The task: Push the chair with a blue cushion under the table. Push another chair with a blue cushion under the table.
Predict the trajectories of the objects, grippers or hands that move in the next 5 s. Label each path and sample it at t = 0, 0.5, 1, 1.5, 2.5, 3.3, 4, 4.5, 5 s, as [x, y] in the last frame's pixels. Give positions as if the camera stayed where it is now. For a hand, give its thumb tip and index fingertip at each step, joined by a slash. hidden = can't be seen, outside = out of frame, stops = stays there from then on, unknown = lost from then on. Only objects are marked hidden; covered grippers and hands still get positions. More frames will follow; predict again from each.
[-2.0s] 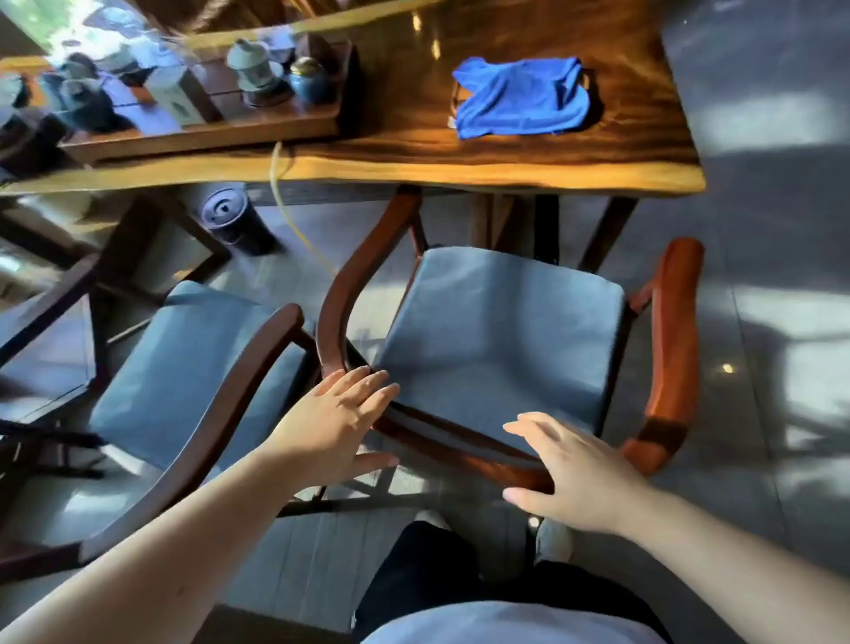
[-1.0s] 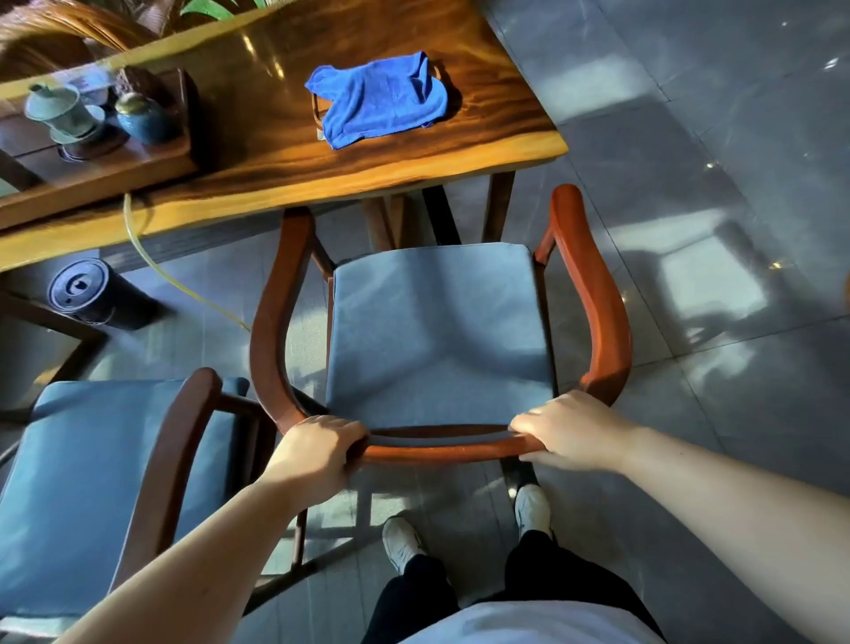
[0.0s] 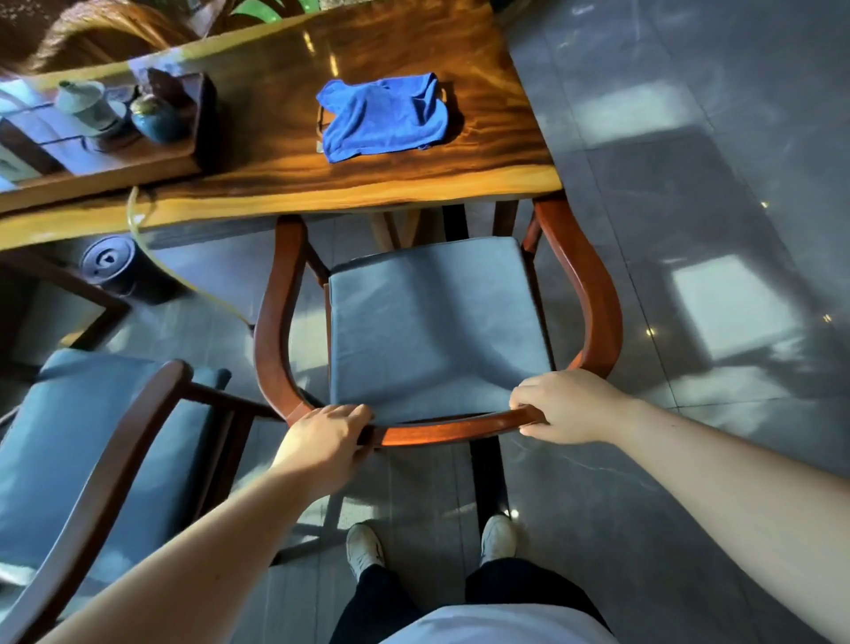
wooden armchair with blue cushion: [436, 335] [143, 392] stops
wooden armchair with blue cushion: [100, 465] [100, 465] [100, 465] [100, 465] [112, 427] [32, 454] [12, 442] [28, 399] [34, 387]
left hand: [370, 444]/[366, 421] [223, 521]/[190, 448] outside outside [9, 597]/[19, 580] outside outside outside outside
right hand: [521, 431]/[522, 415] [321, 491]/[292, 418] [39, 598]/outside [29, 586]/outside [164, 430]/[151, 435] outside [19, 602]/outside [15, 533]/[20, 506] [45, 496]/[48, 473]

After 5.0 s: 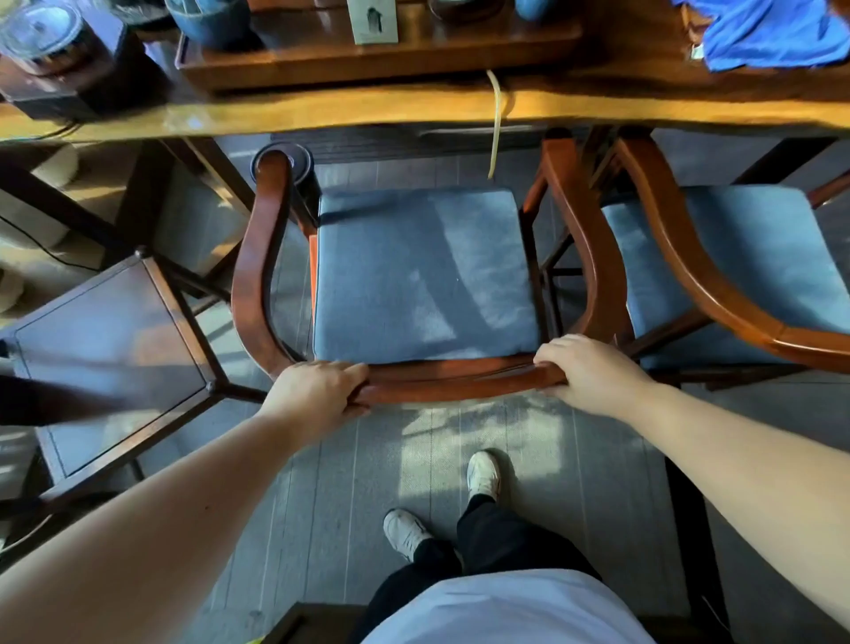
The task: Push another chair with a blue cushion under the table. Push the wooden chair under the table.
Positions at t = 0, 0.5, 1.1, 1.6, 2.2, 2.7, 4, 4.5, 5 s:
wooden armchair with blue cushion: [425, 281] [367, 287] stops
wooden chair without cushion: [106, 369] [106, 369] [106, 369] [106, 369] [106, 369] [98, 353] [191, 354] [186, 356] [199, 346]
left hand: [370, 404]/[359, 379] [369, 431]/[350, 354] [96, 508]/[29, 452] outside outside outside outside outside outside
right hand: [540, 392]/[536, 370] [492, 428]/[471, 345] [252, 432]/[205, 362] outside outside outside outside outside [1, 478]/[6, 463]

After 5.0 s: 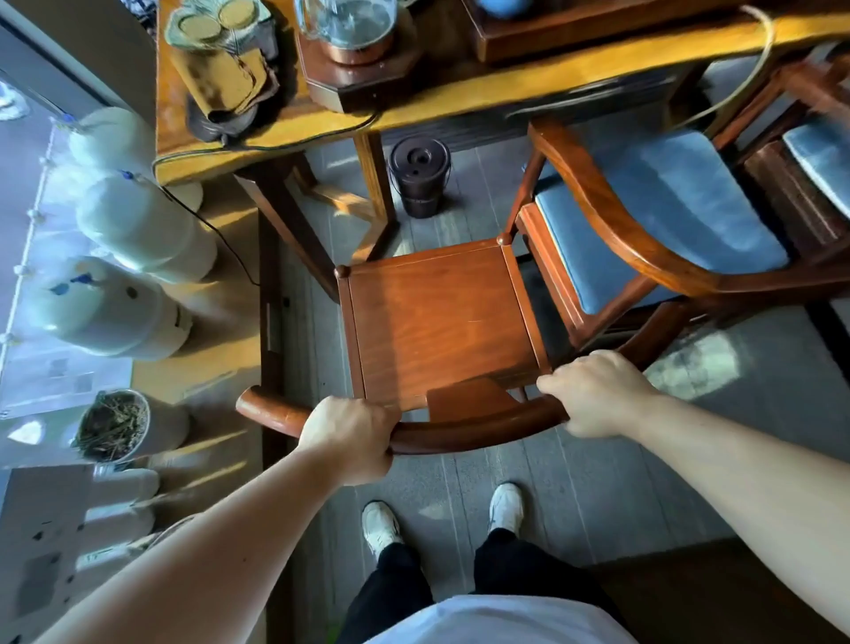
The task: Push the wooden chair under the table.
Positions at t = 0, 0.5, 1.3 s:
wooden chair without cushion: [441, 329] [436, 305] [437, 293]
left hand: [382, 439]/[391, 426] [369, 385]/[376, 381] [412, 383]/[404, 342]
right hand: [561, 413]/[551, 401] [543, 368]/[534, 355] [540, 365]/[534, 325]

